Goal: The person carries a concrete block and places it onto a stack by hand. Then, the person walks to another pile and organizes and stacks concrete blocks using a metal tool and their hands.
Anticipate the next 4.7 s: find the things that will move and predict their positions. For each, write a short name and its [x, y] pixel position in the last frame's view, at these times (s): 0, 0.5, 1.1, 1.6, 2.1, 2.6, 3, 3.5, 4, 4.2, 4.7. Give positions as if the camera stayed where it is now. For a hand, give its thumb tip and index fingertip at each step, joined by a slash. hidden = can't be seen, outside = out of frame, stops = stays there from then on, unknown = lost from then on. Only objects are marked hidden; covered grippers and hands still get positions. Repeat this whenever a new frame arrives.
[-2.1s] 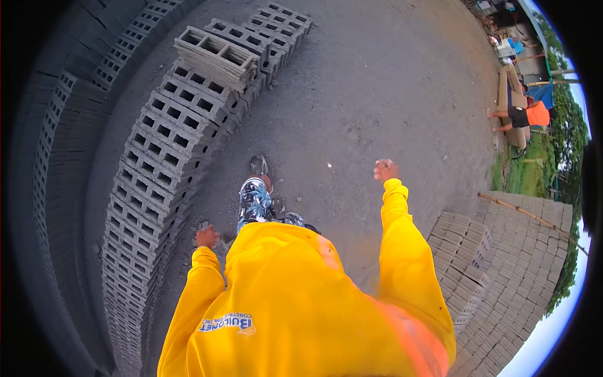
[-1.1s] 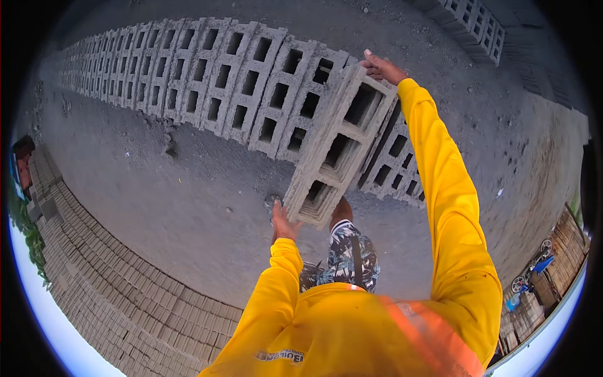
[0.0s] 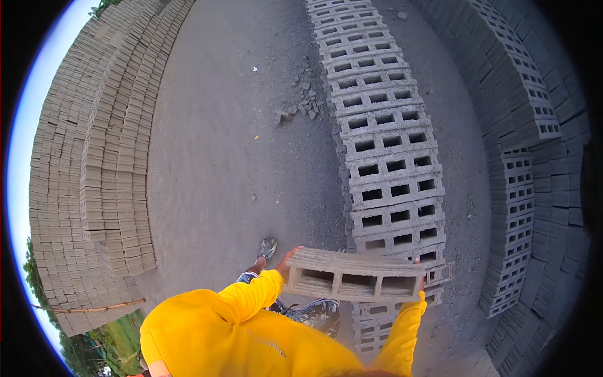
gray three-hole concrete block: [358, 282] [264, 188] [208, 47] [205, 3] outside outside outside outside outside outside outside
left hand: [289, 243]/[305, 247] [211, 147]/[222, 151] [172, 59]/[178, 59] [180, 19]/[185, 19] outside outside outside outside outside outside outside
right hand: [422, 281]/[413, 279] [339, 139]/[332, 148] [252, 20]/[248, 27] outside outside outside outside outside outside outside outside

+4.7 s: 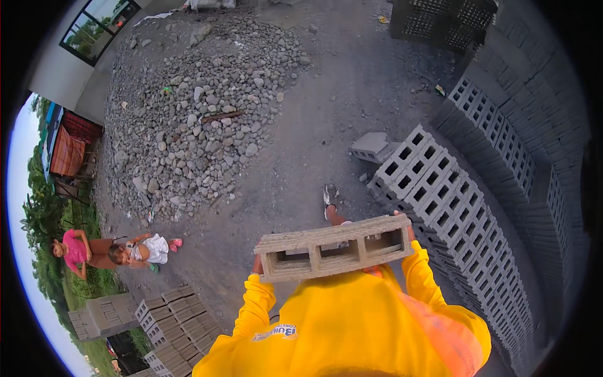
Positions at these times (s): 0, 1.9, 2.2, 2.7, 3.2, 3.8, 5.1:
gray three-hole concrete block: [337, 252] outside outside outside outside outside outside
gray three-hole concrete block: hidden outside outside [307, 2] hidden hidden outside
gray three-hole concrete block: hidden outside outside [304, 1] hidden hidden hidden
gray three-hole concrete block: hidden outside outside [303, 1] hidden hidden hidden
left hand: [266, 242]/[275, 239] outside [298, 0]/[298, 3] [291, 6]/[290, 8] [289, 5]/[287, 7] outside outside
right hand: [400, 214]/[390, 218] outside outside outside outside outside outside

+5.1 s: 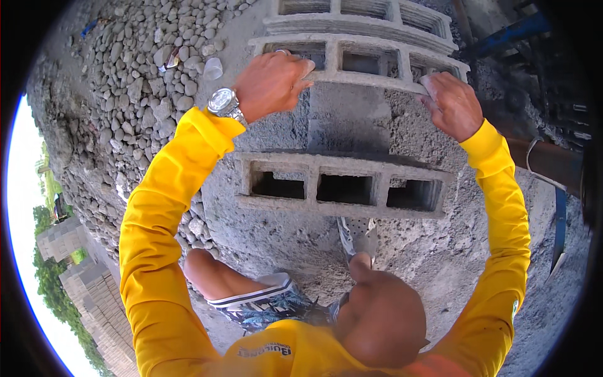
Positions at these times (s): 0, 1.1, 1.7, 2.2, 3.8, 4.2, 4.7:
gray three-hole concrete block: [367, 62] [365, 63] [354, 64] [357, 58] [361, 82] stops
gray three-hole concrete block: [344, 188] [344, 188] [344, 188] [344, 188] [345, 185] [357, 148] [360, 55]
left hand: [308, 84]/[306, 65] [284, 53]/[260, 56] [281, 58]/[264, 57] [281, 55]/[268, 53] [280, 208]/[282, 192] [283, 184]/[279, 159] [306, 77]/[304, 59]
right hand: [426, 98]/[425, 81] [444, 75]/[453, 78] [425, 76]/[437, 79] [421, 67]/[432, 69] [401, 216]/[401, 203] [422, 188]/[425, 170] [413, 86]/[410, 68]

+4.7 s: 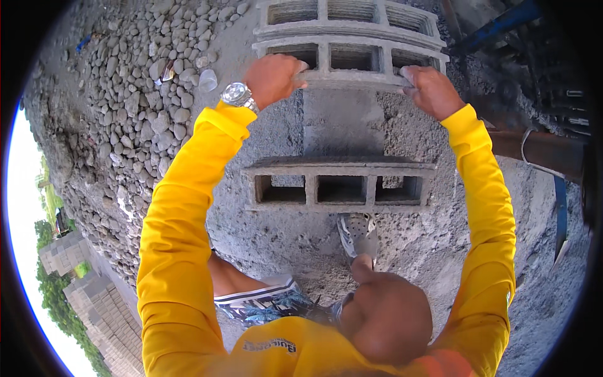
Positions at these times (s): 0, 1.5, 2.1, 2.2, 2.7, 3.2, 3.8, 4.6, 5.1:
gray three-hole concrete block: [354, 59] [357, 54] [361, 53] [360, 52] [360, 51] [361, 50] [356, 77] stops
gray three-hole concrete block: [341, 188] [341, 188] [341, 188] [341, 188] [341, 188] [341, 188] [343, 187] [343, 181] [361, 52]
left hand: [303, 83]/[299, 65] [277, 49]/[263, 56] [284, 52]/[269, 56] [282, 51]/[268, 53] [278, 48]/[273, 52] [282, 47]/[271, 51] [257, 175]/[244, 183] [255, 173]/[240, 184] [275, 45]/[254, 45]
right hand: [407, 87]/[404, 69] [426, 92]/[421, 71] [427, 84]/[417, 64] [427, 83]/[417, 62] [425, 88]/[420, 65] [424, 84]/[419, 61] [428, 175]/[441, 172] [438, 178]/[446, 179] [448, 61]/[458, 63]

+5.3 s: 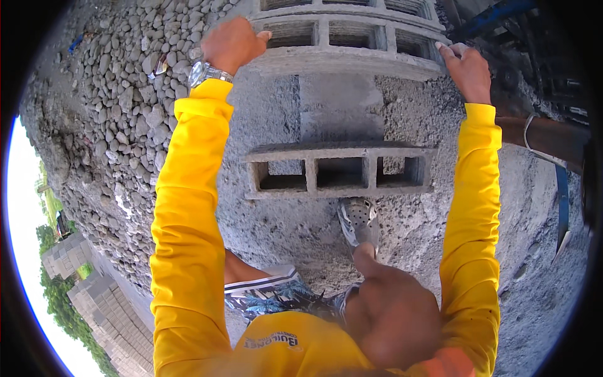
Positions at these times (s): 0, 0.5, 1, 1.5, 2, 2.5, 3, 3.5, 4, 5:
gray three-hole concrete block: [341, 171] [341, 171] [341, 171] [341, 171] [339, 170] [350, 98] [347, 89] stops
left hand: [264, 34]/[242, 35] [262, 34]/[238, 39] [222, 23]/[242, 13] [215, 125]/[235, 129] [270, 174]/[264, 168] [269, 96]/[262, 102] [235, 93]/[252, 86] [212, 107]/[241, 81] [216, 110]/[241, 83] [261, 95]/[245, 70]
right hand: [442, 46]/[451, 49] [445, 38]/[446, 42] [478, 43]/[446, 29] [473, 129]/[443, 133] [416, 164]/[412, 159] [431, 106]/[421, 103] [464, 103]/[437, 99] [466, 113]/[438, 93] [469, 123]/[445, 96] [458, 94]/[433, 80]

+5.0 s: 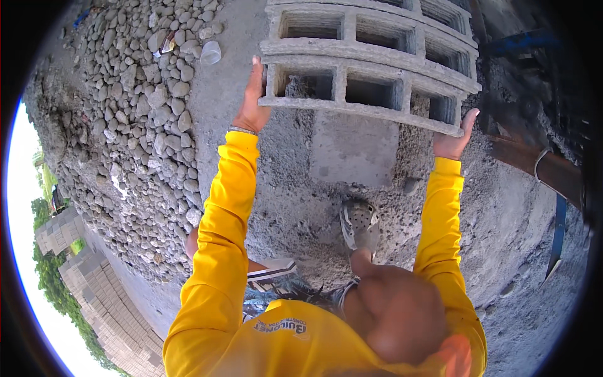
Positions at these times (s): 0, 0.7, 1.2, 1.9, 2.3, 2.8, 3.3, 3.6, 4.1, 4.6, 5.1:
gray three-hole concrete block: [373, 91] [373, 91] [375, 91] [346, 112] [346, 112] [346, 112] hidden hidden hidden hidden hidden
left hand: [275, 84]/[261, 55] [273, 89]/[263, 50] [261, 57]/[276, 56] [229, 217]/[241, 224] [221, 315]/[228, 313] outside outside outside outside outside outside
right hand: [478, 113]/[454, 93] [484, 102]/[453, 87] [493, 123]/[462, 98] [414, 303]/[417, 297] [457, 330]/[461, 321] outside [218, 330]/[209, 313] [163, 345]/[166, 340] [180, 351]/[180, 346] [185, 353]/[184, 348] [193, 340]/[185, 331]

